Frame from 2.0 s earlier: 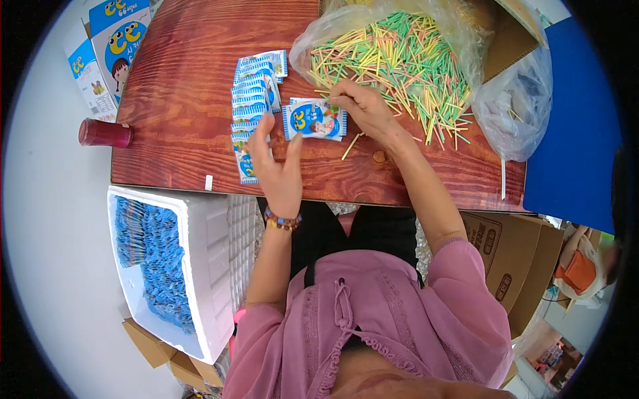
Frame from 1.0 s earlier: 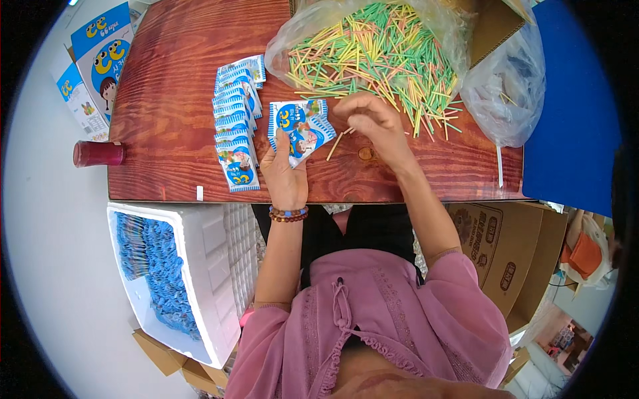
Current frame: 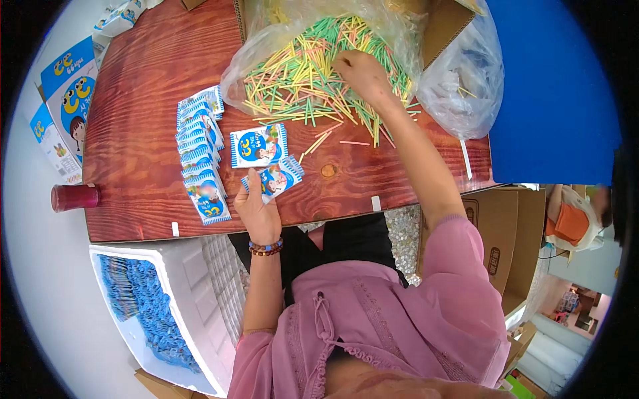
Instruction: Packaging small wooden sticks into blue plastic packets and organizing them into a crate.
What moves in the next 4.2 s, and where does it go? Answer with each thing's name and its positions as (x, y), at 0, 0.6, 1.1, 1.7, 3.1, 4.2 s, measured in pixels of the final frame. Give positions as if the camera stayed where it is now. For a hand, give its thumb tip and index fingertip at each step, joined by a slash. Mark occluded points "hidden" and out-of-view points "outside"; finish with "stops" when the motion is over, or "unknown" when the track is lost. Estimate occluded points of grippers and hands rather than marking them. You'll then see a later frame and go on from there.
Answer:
blue and white packet: (275, 179) (281, 178) (279, 177) (277, 178) (273, 162) (259, 176)
bunch of mostly yellow sticks: hidden hidden hidden (299, 69) (319, 120) (263, 159)
left hand: (251, 173)/(262, 167) (257, 172)/(266, 167) (257, 172)/(265, 166) (256, 173)/(264, 165) (246, 160)/(258, 151) (234, 179)/(245, 166)
right hand: (334, 66)/(339, 65) (320, 58)/(330, 53) (327, 60)/(331, 57) (302, 85)/(297, 78) (311, 116)/(299, 112) (331, 135)/(323, 126)

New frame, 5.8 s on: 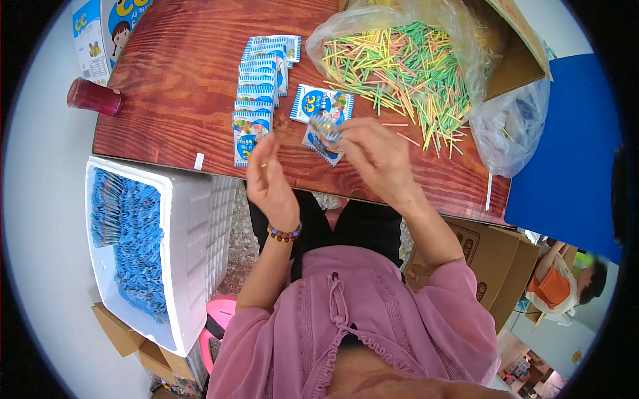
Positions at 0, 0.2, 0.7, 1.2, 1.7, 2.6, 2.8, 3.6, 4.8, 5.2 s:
blue and white packet: (326, 139) (326, 140) (275, 163) (250, 150) stops
blue and white packet: hidden hidden hidden hidden hidden (336, 151) (337, 151) (323, 130) (338, 143) (329, 157)
blue and white packet: (323, 105) (323, 105) (323, 105) (321, 108) (323, 100) (319, 128) (317, 125) (325, 107) (331, 113) (330, 110)
left hand: (272, 155)/(270, 135) (269, 165)/(252, 145) (290, 175)/(246, 143) (265, 158)/(233, 141) (262, 159)/(229, 145) (309, 123)/(310, 120) (310, 121)/(312, 117) (307, 124)/(308, 116) (309, 134)/(320, 131) (307, 149)/(316, 149)
right hand: (344, 140)/(343, 136) (347, 145)/(346, 142) (289, 147)/(284, 146) (338, 98)/(346, 87) (346, 92)/(351, 89) (343, 130)/(339, 128) (341, 130)/(338, 124) (343, 125)/(341, 120) (391, 136)/(388, 131) (439, 104)/(444, 107)

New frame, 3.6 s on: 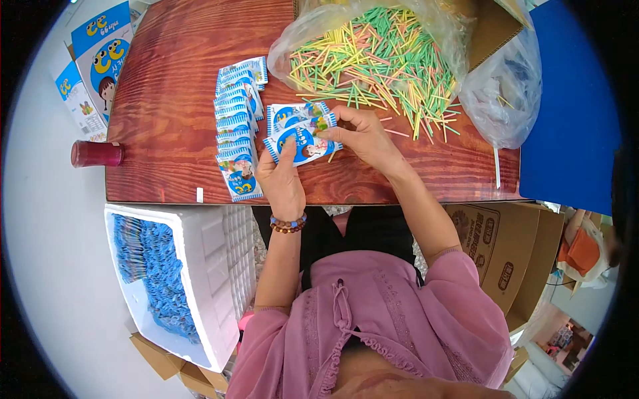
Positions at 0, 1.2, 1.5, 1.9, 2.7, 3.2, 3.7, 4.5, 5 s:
blue and white packet: (303, 144) (322, 152) (318, 167) (316, 167) (317, 165) (309, 162) (319, 132) (313, 135) (309, 135)
bunch of colored sticks: hidden hidden hidden hidden (425, 69) (390, 63) (397, 86) (358, 116) (319, 121)
left hand: (286, 142)/(286, 134) (291, 150)/(302, 145) (294, 165)/(303, 162) (292, 165)/(300, 160) (294, 164)/(302, 160) (285, 163)/(294, 156) (290, 136)/(306, 134) (288, 136)/(304, 123) (284, 140)/(302, 118)
right hand: (322, 135)/(318, 130) (371, 135)/(367, 131) (423, 86)/(429, 88) (413, 94)/(422, 85) (415, 71)/(410, 72) (385, 65)/(381, 68) (403, 76)/(388, 72) (341, 115)/(329, 104) (328, 118)/(301, 105)

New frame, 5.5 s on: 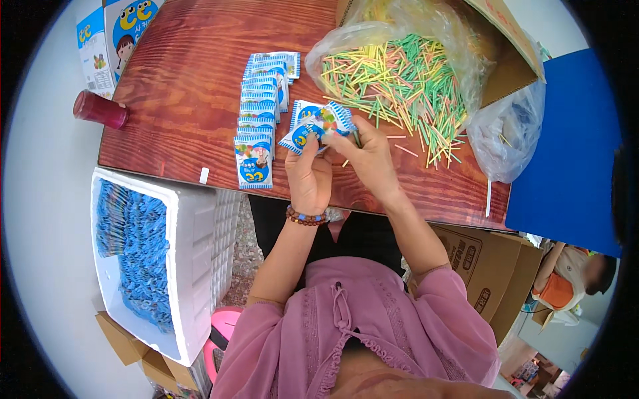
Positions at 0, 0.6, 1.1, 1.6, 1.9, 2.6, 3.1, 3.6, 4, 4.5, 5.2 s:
blue and white packet: (316, 131) (259, 168) (254, 163) stops
blue and white packet: (330, 125) (330, 125) (335, 123) (343, 129) (338, 136) (339, 148) (346, 148) (338, 162) (334, 160) (333, 161) (329, 158)
left hand: (312, 138)/(313, 125) (270, 183)/(250, 174) (265, 178)/(243, 168) (307, 167)/(291, 150) (328, 133)/(326, 126) (319, 138)/(321, 133) (318, 137)/(327, 135) (309, 153)/(317, 153) (305, 151)/(313, 150) stops
right hand: (330, 140)/(331, 127) (263, 165)/(275, 157) (346, 118)/(356, 105) (363, 110)/(363, 112) (355, 128)/(353, 120) (355, 140)/(354, 145) (355, 165)/(350, 159) (439, 119)/(439, 113) (429, 138)/(447, 127) (433, 130)/(437, 123) (437, 114)/(431, 111)

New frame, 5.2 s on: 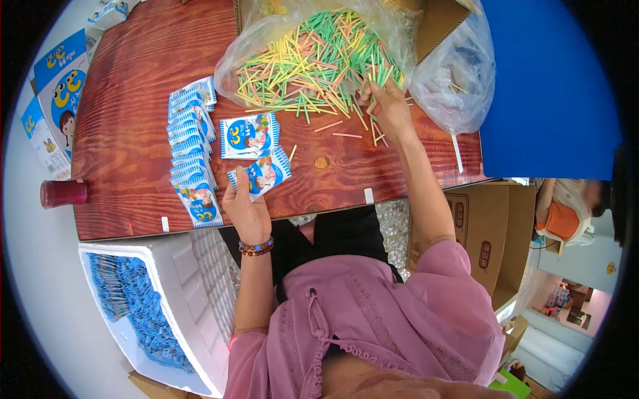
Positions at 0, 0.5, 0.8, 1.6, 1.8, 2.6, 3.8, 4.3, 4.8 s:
blue and white packet: (262, 175) (277, 147) (275, 146) (267, 147) (261, 152) (246, 167) (252, 159) (295, 155) (249, 188)
bunch of colored sticks: (375, 85) (351, 95) (334, 109) (274, 132) (269, 131) (255, 150) (263, 143) hidden hidden
yellow stick: (293, 154) (293, 154) (293, 154) (293, 154) (293, 154) (289, 168) hidden hidden hidden
pink stick: (329, 127) hidden hidden hidden (329, 125) (278, 165) hidden hidden hidden
left hand: (238, 173)/(245, 167) (245, 149)/(258, 141) (246, 148)/(262, 135) (241, 152)/(251, 135) (234, 158)/(244, 142) (226, 173)/(235, 162) (226, 166)/(239, 146) (238, 182)/(231, 163) (255, 193)/(249, 185)
right hand: (370, 85)/(364, 84) (352, 87)/(343, 82) (332, 104)/(318, 100) (301, 120)/(285, 106) (344, 124)/(339, 111) (291, 157)/(289, 152) (270, 155)/(261, 139) (313, 154)/(310, 148) (263, 183)/(258, 182)

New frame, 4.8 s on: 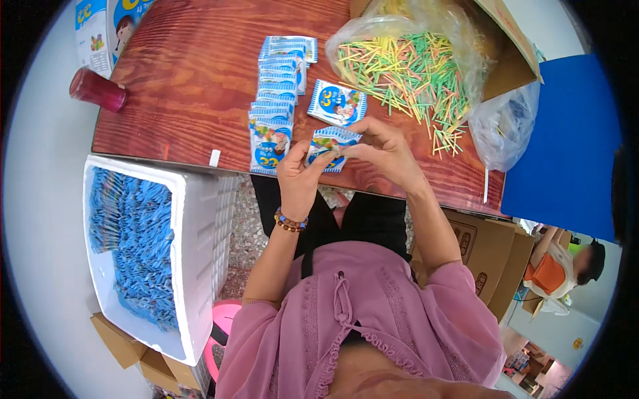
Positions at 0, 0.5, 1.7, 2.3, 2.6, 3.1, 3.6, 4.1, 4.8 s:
blue and white packet: (332, 149) (270, 147) hidden hidden hidden hidden hidden hidden hidden
stack of blue packets: (276, 97) (276, 97) (268, 139) (275, 142) (261, 140) (268, 139) (252, 134) (121, 187) (117, 181)
left hand: (333, 155)/(329, 147) (293, 156)/(241, 137) (297, 146)/(239, 136) (298, 150)/(233, 141) (275, 143)/(219, 144) (284, 173)/(257, 165) (261, 167)/(235, 156) (141, 202)/(122, 197) (134, 191)/(122, 190)
right hand: (352, 147)/(346, 145) (284, 137)/(289, 140) (278, 111)/(274, 114) (295, 166)/(266, 115) (268, 165)/(259, 111) (273, 152)/(265, 112) (249, 151)/(247, 112) (121, 200)/(120, 170) (123, 188)/(113, 168)

